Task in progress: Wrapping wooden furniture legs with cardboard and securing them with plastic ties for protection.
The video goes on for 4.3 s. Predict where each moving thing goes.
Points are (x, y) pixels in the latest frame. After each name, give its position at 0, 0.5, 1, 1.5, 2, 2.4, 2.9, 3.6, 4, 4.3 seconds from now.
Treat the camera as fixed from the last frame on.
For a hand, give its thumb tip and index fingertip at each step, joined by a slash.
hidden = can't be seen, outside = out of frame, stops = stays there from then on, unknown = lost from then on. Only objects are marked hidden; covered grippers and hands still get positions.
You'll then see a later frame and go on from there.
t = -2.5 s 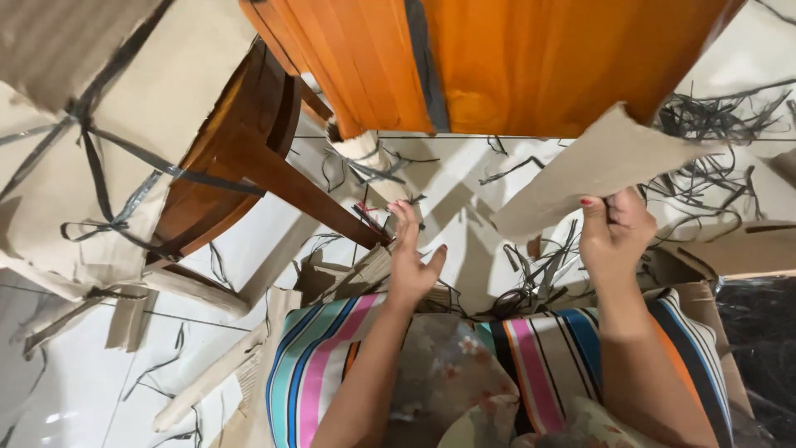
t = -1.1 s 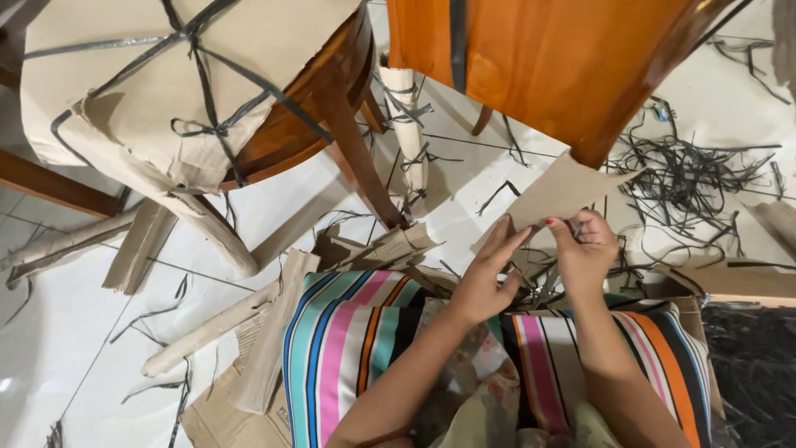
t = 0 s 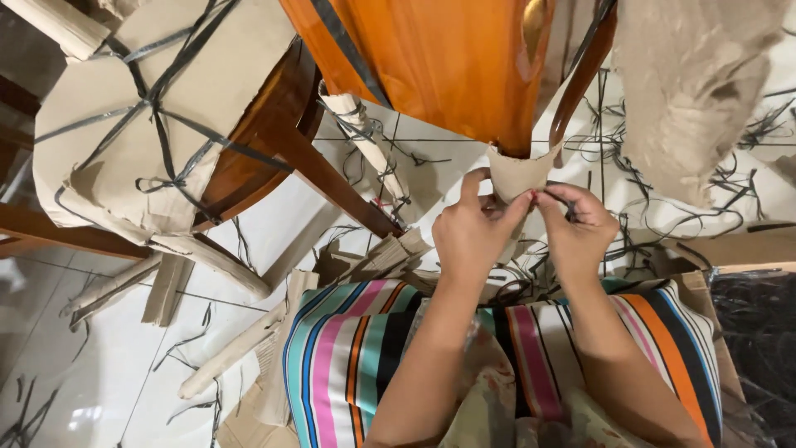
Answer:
long black plastic tie: hidden hidden (557, 268) (619, 204) (570, 160) (549, 185) (548, 158) (461, 216) (463, 226) (515, 217)
left hand: (529, 199)/(486, 176) (529, 197)/(493, 196) (528, 198)/(491, 206) (526, 197)/(493, 207) (528, 202)/(488, 187) (530, 207)/(496, 187) (523, 209)/(502, 189) (476, 189)/(493, 176) (497, 196)/(488, 184) (510, 206)/(524, 194)
right hand: (538, 190)/(548, 187) (633, 209)/(652, 201) (556, 270)/(597, 290) (602, 196)/(598, 192) (594, 179)/(585, 158) (584, 192)/(568, 163) (523, 201)/(531, 162) (507, 195)/(525, 161) (506, 190)/(528, 159) (509, 195)/(536, 173)

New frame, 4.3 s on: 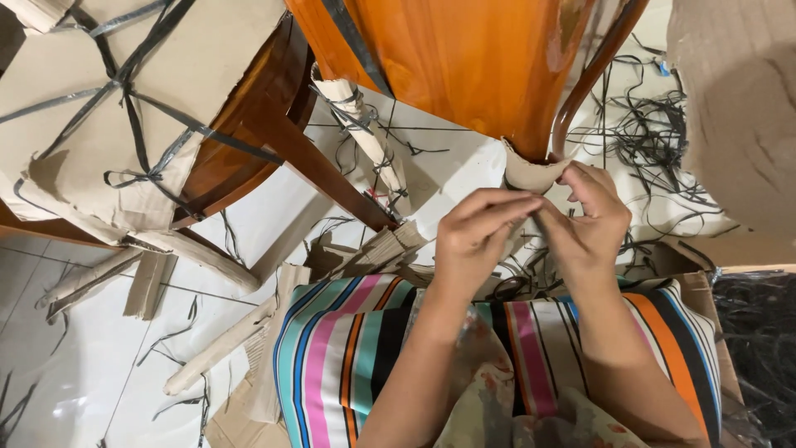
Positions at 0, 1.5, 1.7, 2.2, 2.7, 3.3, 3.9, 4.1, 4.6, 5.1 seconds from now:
brown cardboard strip: (532, 178) (534, 166) (534, 165) (527, 167) (532, 163) (532, 158) (512, 194) stops
long black plastic tie: (529, 218) (570, 181) (575, 184) (555, 197) (562, 194) (514, 177) (537, 175) (536, 190) (533, 185) (520, 201)
left hand: (524, 206)/(543, 194) (544, 212)/(561, 177) (547, 198)/(568, 183) (544, 198)/(564, 198) (545, 188)/(566, 193) (524, 184)/(543, 174) (540, 214)/(522, 168) (517, 193)/(492, 172) (535, 206)/(532, 194) (502, 214)/(512, 218)
right hand: (522, 193)/(551, 169) (569, 256)/(540, 247) (565, 264)/(542, 242) (542, 213)/(542, 183) (553, 214)/(563, 158) (562, 192)/(548, 191) (575, 179)/(544, 186) (561, 193)/(544, 208) (546, 195)/(535, 211) (559, 196)/(531, 203)

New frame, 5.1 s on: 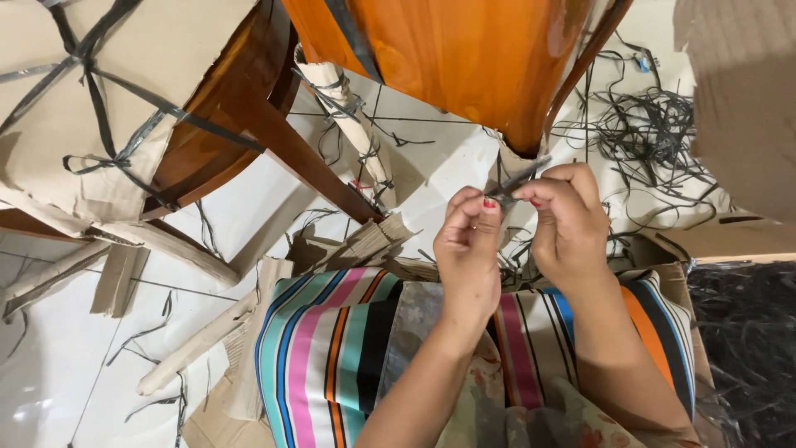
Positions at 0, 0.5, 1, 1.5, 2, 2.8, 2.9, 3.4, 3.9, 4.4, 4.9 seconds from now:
long black plastic tie: (510, 189) (497, 188) (497, 182) (505, 171) (497, 168) (507, 182) (504, 192) (523, 172) (547, 166) (544, 166) (533, 174)
left hand: (492, 201)/(502, 206) (461, 189)/(455, 191) (443, 160)/(447, 157) (449, 164)/(433, 155) (435, 163)/(441, 155) (522, 157)/(514, 151) (523, 162)/(518, 162) (500, 145)/(503, 156) (518, 156)/(516, 165) (515, 185)/(526, 158) (513, 163)/(523, 158)
right hand: (548, 183)/(521, 191) (545, 177)/(530, 181) (551, 213)/(524, 240) (543, 179)/(548, 194) (515, 168)/(527, 185) (532, 147)/(539, 170) (532, 149)/(538, 169) (535, 154)/(553, 174) (507, 212)/(520, 222) (479, 205)/(486, 203) (521, 165)/(527, 168)

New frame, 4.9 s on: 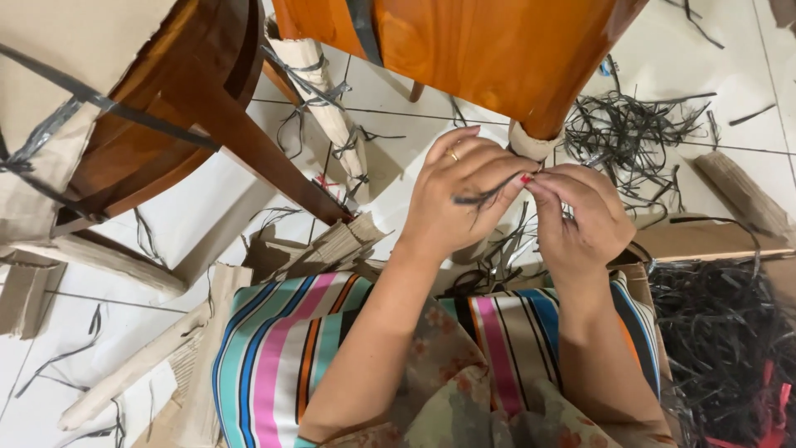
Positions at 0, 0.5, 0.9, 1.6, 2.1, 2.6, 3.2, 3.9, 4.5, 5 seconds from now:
long black plastic tie: (522, 178) (525, 167) (521, 171) (517, 172) (526, 170) (527, 166) (542, 159) stops
thin black plastic tie: hidden hidden hidden hidden hidden hidden (433, 288) (417, 279) (465, 237) (475, 228)
short black plastic tie scrap: hidden hidden hidden hidden hidden hidden hidden hidden (410, 268) (436, 275)
left hand: (525, 174)/(533, 168) (517, 183)/(496, 145) (518, 178)/(484, 128) (513, 184)/(465, 139) (488, 182)/(447, 179) (476, 173)/(444, 155) (436, 363)/(431, 354) (436, 348)/(419, 345) (432, 323)/(430, 327) (427, 275)/(423, 273)
right hand: (528, 175)/(534, 178) (542, 165)/(539, 171) (542, 163)/(534, 167) (532, 170)/(527, 176) (570, 169)/(560, 176) (584, 173)/(596, 154) (443, 291)/(440, 282) (420, 279)/(421, 276) (462, 232)/(453, 236) (471, 228)/(460, 234)

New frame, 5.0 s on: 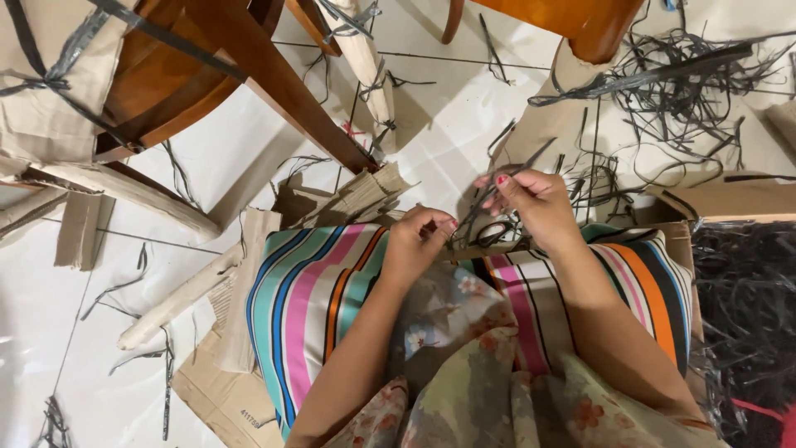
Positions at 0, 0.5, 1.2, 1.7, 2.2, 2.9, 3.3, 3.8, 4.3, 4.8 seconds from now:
thin black plastic tie: (507, 177) (511, 173) (618, 165) (591, 141) (575, 148) (582, 142) (551, 153) (559, 150) (533, 155) (471, 119)
short black plastic tie scrap: (463, 224) (469, 218) (461, 205) (470, 204) (468, 193) (477, 128) hidden hidden hidden hidden
left hand: (453, 224)/(450, 222) (461, 219)/(468, 219) (450, 220)/(458, 211) (460, 227)/(472, 218) (474, 201)/(482, 184) (493, 121)/(499, 115) (533, 145)/(504, 116) (530, 145)/(501, 127) (507, 140)/(485, 131) (444, 117)/(444, 122)
right hand: (502, 176)/(491, 182) (499, 180)/(492, 186) (606, 170)/(606, 182) (576, 148)/(591, 160) (550, 145)/(559, 154) (556, 137)/(567, 146) (548, 149)/(565, 156) (539, 144)/(553, 129) (520, 156)/(535, 130) (498, 126)/(529, 147)

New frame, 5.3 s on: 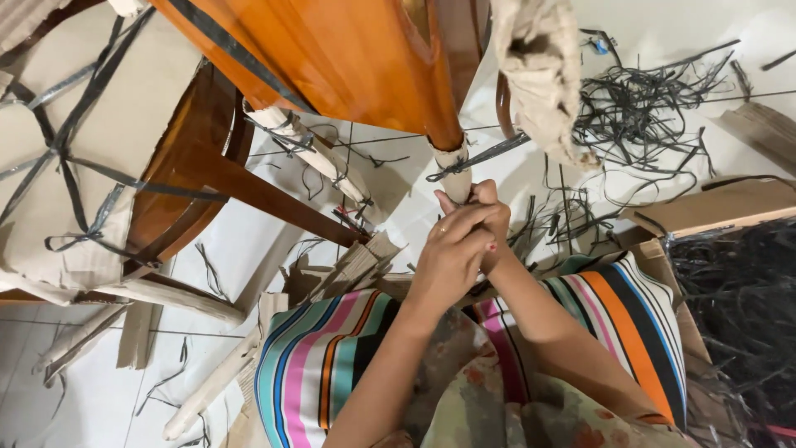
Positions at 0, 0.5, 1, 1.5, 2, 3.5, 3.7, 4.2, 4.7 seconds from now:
thin black plastic tie: (479, 230) (493, 221) (496, 217) (499, 206) (500, 211) (483, 224) (476, 217) (472, 216) (468, 219)
left hand: (492, 237)/(492, 247) (476, 211)/(490, 194) (485, 204)/(500, 197) (488, 202)/(499, 201) (486, 207)/(499, 205) (468, 219)/(486, 215) (462, 220)/(480, 219) (462, 222)/(478, 222) (452, 223)/(464, 222)
right hand: (442, 201)/(467, 207) (480, 208)/(487, 213) (506, 218)/(496, 218) (494, 194)/(496, 174) (501, 202)/(500, 196) (471, 202)/(472, 200) (477, 201)/(480, 196) (476, 209)/(471, 206) (481, 208)/(476, 215)

